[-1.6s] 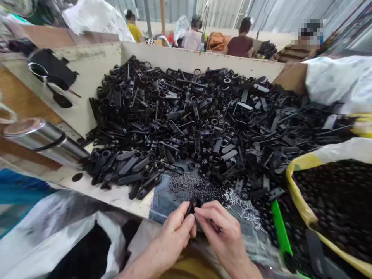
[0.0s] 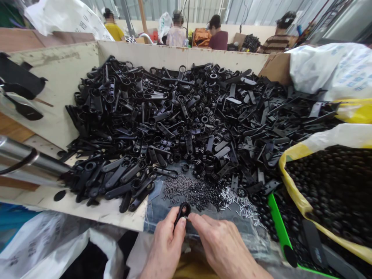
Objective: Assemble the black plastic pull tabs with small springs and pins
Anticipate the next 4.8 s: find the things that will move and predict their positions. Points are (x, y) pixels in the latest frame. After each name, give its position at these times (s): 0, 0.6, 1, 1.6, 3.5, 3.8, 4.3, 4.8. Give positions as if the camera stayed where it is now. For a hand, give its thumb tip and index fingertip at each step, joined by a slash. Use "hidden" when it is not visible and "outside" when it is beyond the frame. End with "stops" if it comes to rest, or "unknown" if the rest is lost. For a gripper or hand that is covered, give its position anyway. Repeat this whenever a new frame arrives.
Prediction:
black plastic ring-ended pull tab: (181, 214) (186, 216) (187, 213) hidden hidden (181, 207) (173, 212) (174, 226)
flat black plastic tab piece: hidden hidden hidden hidden (236, 170) (198, 208) (194, 218) (180, 218)
thin metal pin tool: (187, 218) hidden hidden (184, 231) (233, 172) (197, 217) (217, 215) hidden
right hand: (203, 228)/(189, 223) (200, 232)/(193, 235) (198, 228)/(189, 231) (193, 239)/(181, 238) (228, 171)/(230, 174) (203, 214)/(201, 223) (201, 218)/(186, 216) (190, 231)/(189, 231)

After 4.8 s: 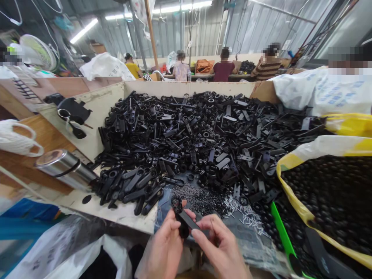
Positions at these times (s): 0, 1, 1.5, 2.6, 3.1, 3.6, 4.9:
black plastic ring-ended pull tab: (182, 225) (196, 227) (177, 211) (186, 225) (177, 208) (186, 218) (191, 234)
flat black plastic tab piece: (187, 218) (198, 224) (178, 209) (187, 224) (177, 206) (187, 218) (192, 232)
left hand: (180, 219)/(185, 204) (199, 230)/(205, 231) (170, 217)/(175, 212) (183, 238)/(195, 222) (182, 202)/(181, 201) (192, 215)/(190, 210) (198, 234)/(202, 229)
right hand: (195, 228)/(195, 232) (196, 223)/(198, 220) (174, 211)/(174, 209) (189, 194)/(187, 194) (190, 197)/(192, 203) (199, 222)/(196, 221) (203, 235)/(200, 226)

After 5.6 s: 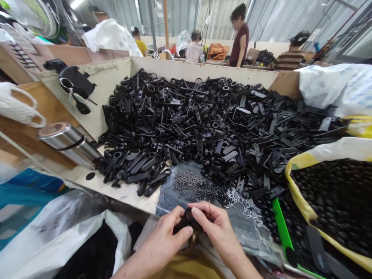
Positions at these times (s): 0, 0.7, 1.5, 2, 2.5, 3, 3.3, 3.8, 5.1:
black plastic ring-ended pull tab: (185, 221) (183, 227) (176, 196) (173, 200) (169, 207) (164, 208) (183, 211) (188, 213) (189, 216)
flat black plastic tab piece: (186, 219) (184, 225) (177, 196) (174, 200) (170, 206) (165, 207) (184, 211) (188, 212) (190, 215)
thin metal pin tool: (209, 208) (198, 216) (238, 204) (205, 209) hidden hidden hidden hidden (221, 218)
left hand: (189, 227)/(189, 220) (195, 232)/(195, 228) (174, 197)/(176, 201) (184, 198)/(180, 205) (186, 205)/(179, 212) (182, 205)/(176, 214) (201, 212)/(195, 221) (205, 214)/(197, 224) (203, 218)/(199, 222)
right hand: (192, 208)/(187, 208) (189, 224)/(181, 219) (222, 202)/(216, 203) (194, 204)/(190, 207) (184, 205)/(182, 212) (200, 200)/(193, 200) (229, 204)/(224, 207) (213, 201)/(210, 206) (203, 220)/(203, 224)

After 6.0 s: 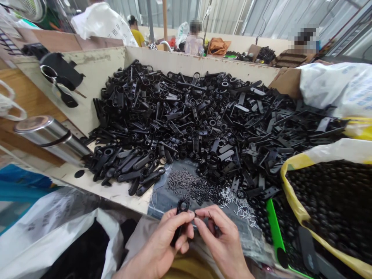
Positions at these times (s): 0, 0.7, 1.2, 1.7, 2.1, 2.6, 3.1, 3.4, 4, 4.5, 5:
black plastic ring-ended pull tab: (180, 215) (184, 216) (183, 214) (181, 209) (180, 209) (181, 209) (181, 208) (180, 208) (181, 208) (183, 206) (185, 205)
left hand: (194, 213)/(188, 218) (187, 229)/(180, 210) (185, 219)/(186, 210) (184, 214)/(182, 205) (184, 214)/(184, 206) (184, 213)/(184, 208) (184, 210)/(186, 214) (183, 210)/(185, 210) (185, 213)/(184, 208) unknown
right hand: (198, 217)/(195, 218) (193, 219)/(189, 219) (195, 223)/(185, 222) (199, 228)/(189, 212) (201, 222)/(186, 217) (198, 224)/(184, 217) (198, 224)/(184, 215) (198, 224)/(184, 215) (190, 223)/(183, 212) (222, 213)/(219, 207) (242, 161)/(237, 164)

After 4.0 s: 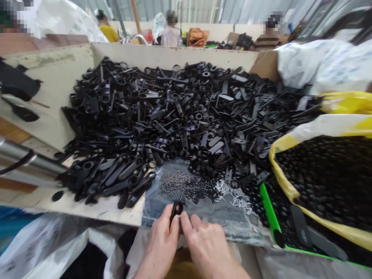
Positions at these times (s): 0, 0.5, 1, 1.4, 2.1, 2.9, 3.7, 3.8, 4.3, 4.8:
black plastic ring-ended pull tab: (176, 212) (176, 210) (177, 209) (177, 208) (176, 203) (189, 216) (192, 223) (191, 222) (184, 216) (166, 242)
flat black plastic tab piece: hidden hidden hidden (178, 202) (175, 199) (192, 213) (194, 221) (193, 220) (185, 215) (167, 240)
thin metal pin tool: hidden hidden (229, 149) hidden hidden hidden (208, 213) (208, 212) (197, 205) (170, 216)
right hand: (187, 224)/(178, 215) (215, 209)/(213, 204) (229, 153)/(225, 156) (197, 223)/(186, 222) (187, 224)/(184, 225) (189, 211)/(196, 217) (191, 223)/(190, 224) (188, 222)/(188, 222) (181, 223)/(182, 215) (177, 224)/(163, 225)

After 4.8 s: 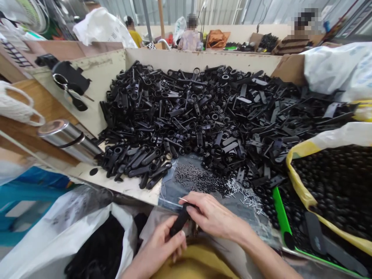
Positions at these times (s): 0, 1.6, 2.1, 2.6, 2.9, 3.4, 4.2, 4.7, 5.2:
thin metal pin tool: (185, 200) hidden hidden (175, 150) (174, 139) (199, 150) (191, 148) hidden hidden
black plastic ring-ended pull tab: hidden hidden hidden hidden hidden (199, 148) (171, 179) (184, 193) (191, 195)
right hand: (191, 207)/(179, 206) (187, 201)/(172, 190) unknown

